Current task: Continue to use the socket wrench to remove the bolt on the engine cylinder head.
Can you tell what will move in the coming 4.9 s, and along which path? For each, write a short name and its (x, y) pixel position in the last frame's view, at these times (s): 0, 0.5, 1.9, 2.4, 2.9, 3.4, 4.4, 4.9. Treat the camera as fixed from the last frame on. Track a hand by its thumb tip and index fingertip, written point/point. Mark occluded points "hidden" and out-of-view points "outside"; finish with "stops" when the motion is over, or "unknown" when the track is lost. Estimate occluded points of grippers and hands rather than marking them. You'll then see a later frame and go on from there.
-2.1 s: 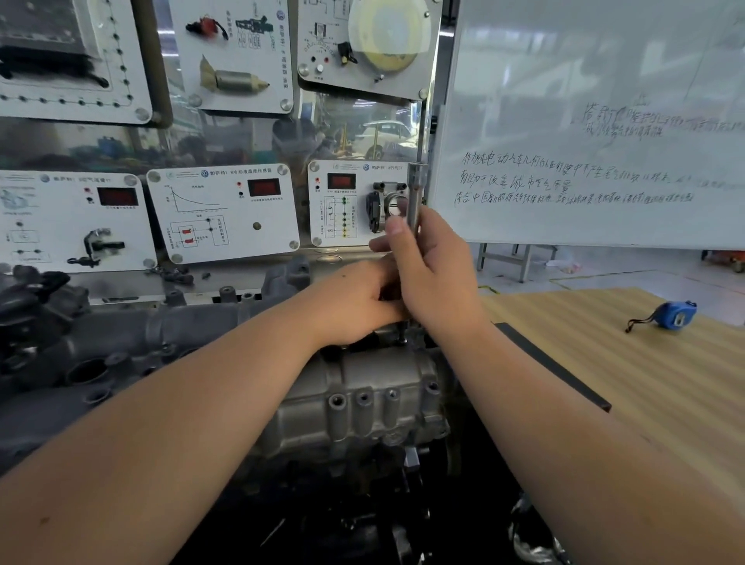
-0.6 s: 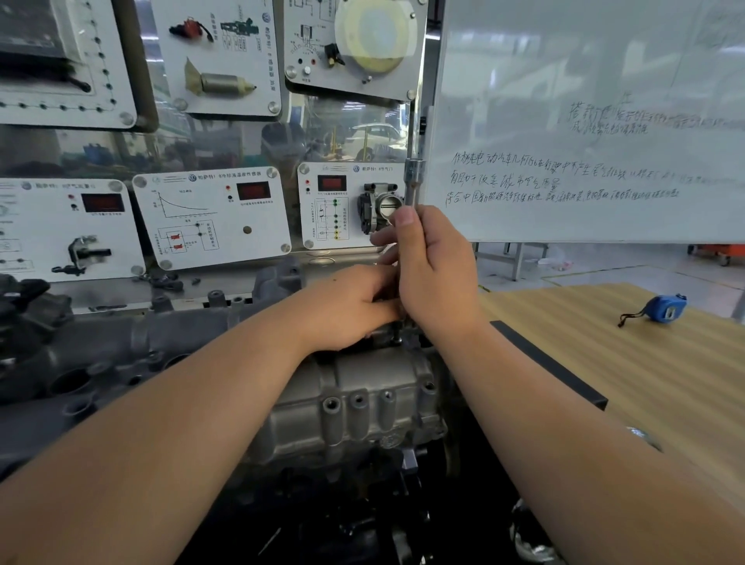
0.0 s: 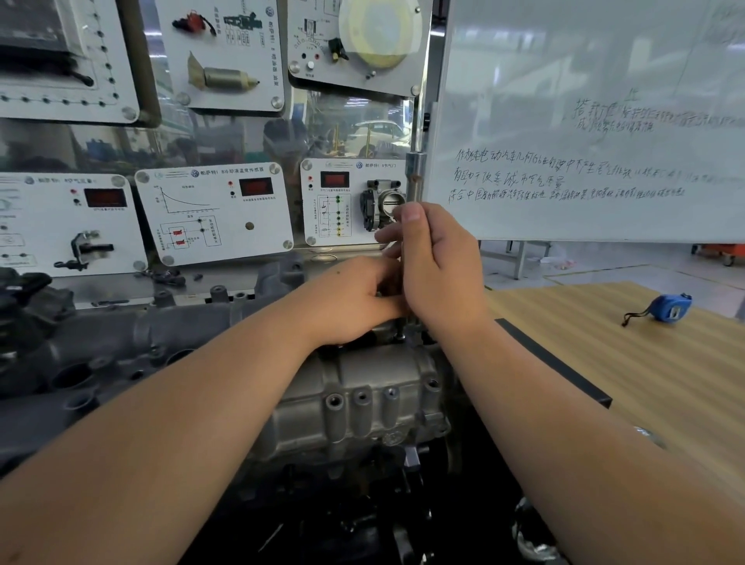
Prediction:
left hand: (412, 303)/(418, 293) (408, 302)/(416, 299) (409, 296)/(414, 295) (409, 300)/(414, 300) (413, 300)/(415, 298) (411, 296)/(407, 305) (409, 299)/(409, 308) (410, 298)/(411, 303)
right hand: (410, 200)/(390, 214) (406, 203)/(391, 217) (404, 211)/(399, 209) (408, 207)/(393, 223) (410, 205)/(394, 228) (407, 209)/(396, 218) (407, 208)/(395, 238) (409, 207)/(396, 233)

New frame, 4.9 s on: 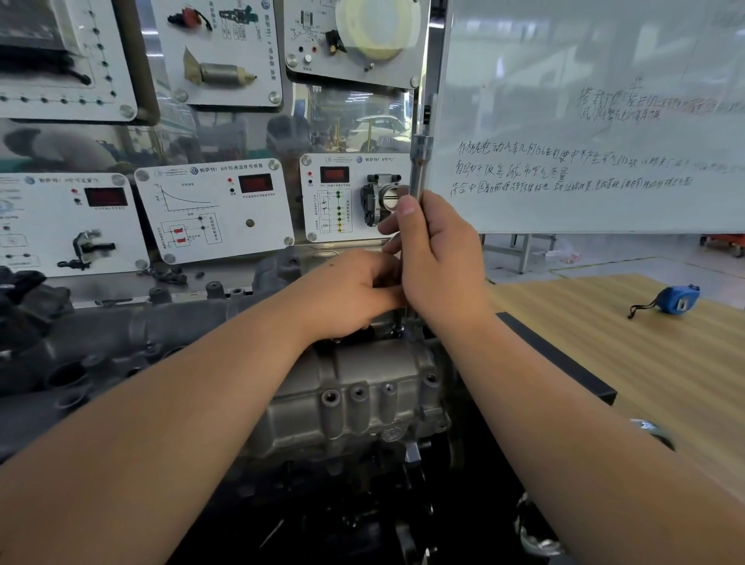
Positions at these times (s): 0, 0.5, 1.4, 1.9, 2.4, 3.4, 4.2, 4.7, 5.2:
right hand: (405, 198)/(392, 225) (406, 194)/(393, 211) (397, 192)/(397, 194) (395, 193)/(400, 192) (391, 198)/(398, 198) (404, 198)/(394, 223) (399, 198)/(399, 201) (400, 196)/(394, 210) (406, 195)/(392, 211)

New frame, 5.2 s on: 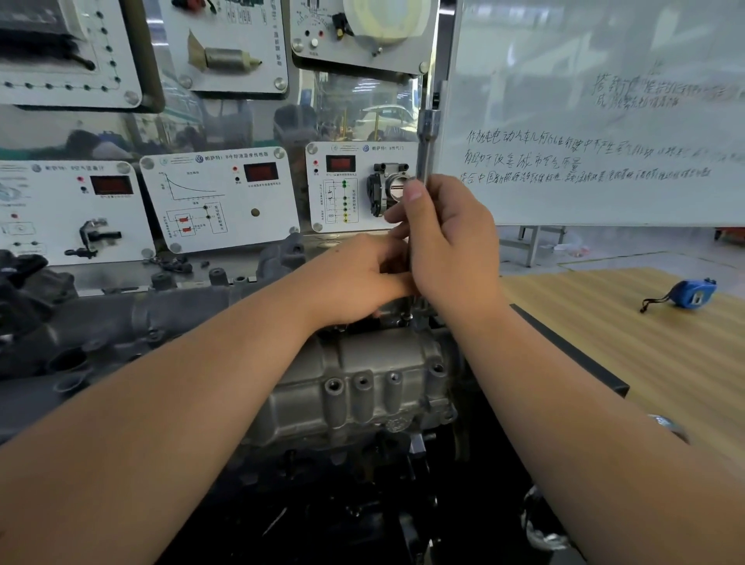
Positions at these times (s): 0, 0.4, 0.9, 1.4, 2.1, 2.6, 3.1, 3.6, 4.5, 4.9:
right hand: (414, 179)/(399, 196) (402, 181)/(404, 189) (406, 181)/(403, 197) (411, 181)/(398, 198) (397, 181)/(407, 177) (406, 180)/(409, 188) (411, 180)/(396, 196) (415, 180)/(397, 198) (417, 181)/(406, 197) (420, 176)/(406, 191)

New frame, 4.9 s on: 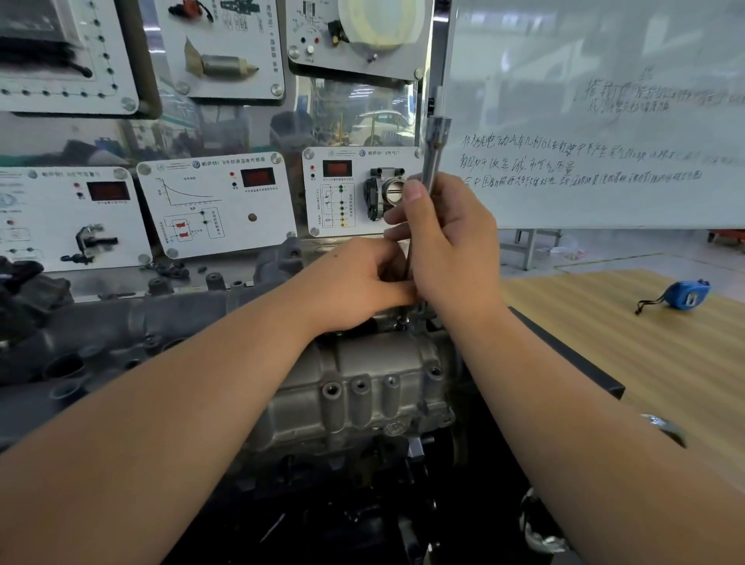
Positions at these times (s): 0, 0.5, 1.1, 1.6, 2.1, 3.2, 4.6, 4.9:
right hand: (415, 180)/(402, 194) (415, 180)/(402, 193) (415, 179)/(392, 202) (408, 179)/(387, 203) (413, 180)/(392, 196) (402, 183)/(401, 198) (405, 182)/(407, 190) (398, 182)/(404, 182)

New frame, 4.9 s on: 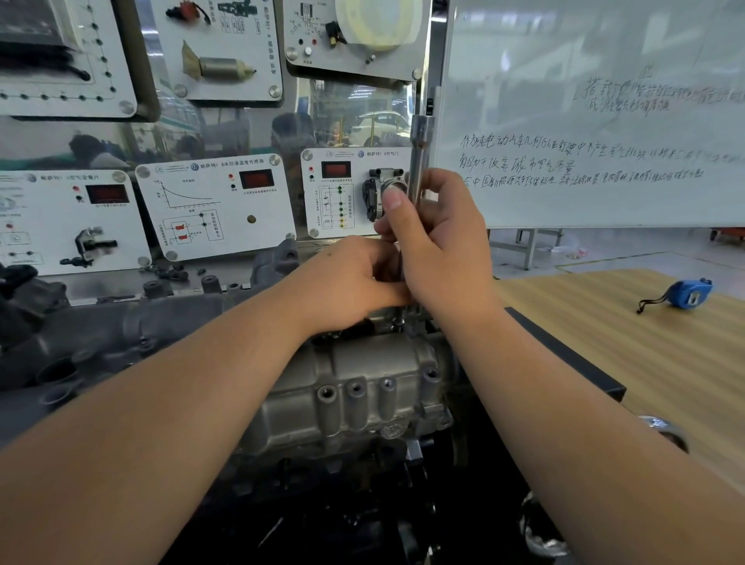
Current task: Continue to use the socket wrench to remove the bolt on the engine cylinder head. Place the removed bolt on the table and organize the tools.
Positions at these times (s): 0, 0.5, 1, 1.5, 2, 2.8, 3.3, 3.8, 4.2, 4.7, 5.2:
chrome socket extension bar: (410, 220) (401, 220) (407, 220) (408, 220) (404, 218) (364, 199) (365, 197) hidden hidden hidden hidden
dark steel bolt: hidden hidden hidden hidden hidden hidden (415, 254) (743, 455) outside hidden hidden
left hand: (408, 292)/(401, 288) (411, 295)/(411, 291) (412, 287)/(398, 287) (416, 289)/(402, 285) (414, 277)/(413, 285) (392, 247)/(385, 257) (395, 248)/(383, 260) unknown
right hand: (393, 183)/(399, 182) (383, 191)/(404, 180) (384, 190)/(401, 180) (389, 189)/(398, 189) (432, 174)/(395, 211) (379, 318)/(418, 313) (428, 254)/(418, 261) unknown

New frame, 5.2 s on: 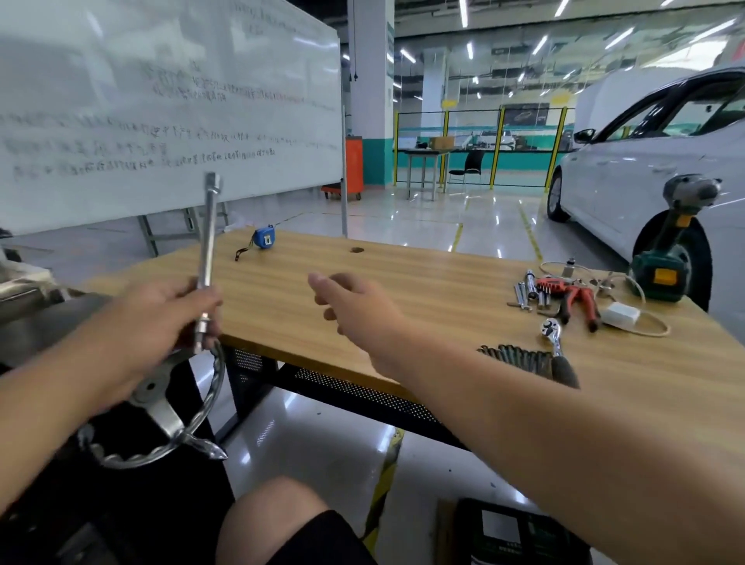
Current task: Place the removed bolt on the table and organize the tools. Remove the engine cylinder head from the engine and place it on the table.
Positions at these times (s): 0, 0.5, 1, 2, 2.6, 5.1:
chrome socket extension bar: hidden (414, 293) (431, 308) (471, 349) hidden hidden

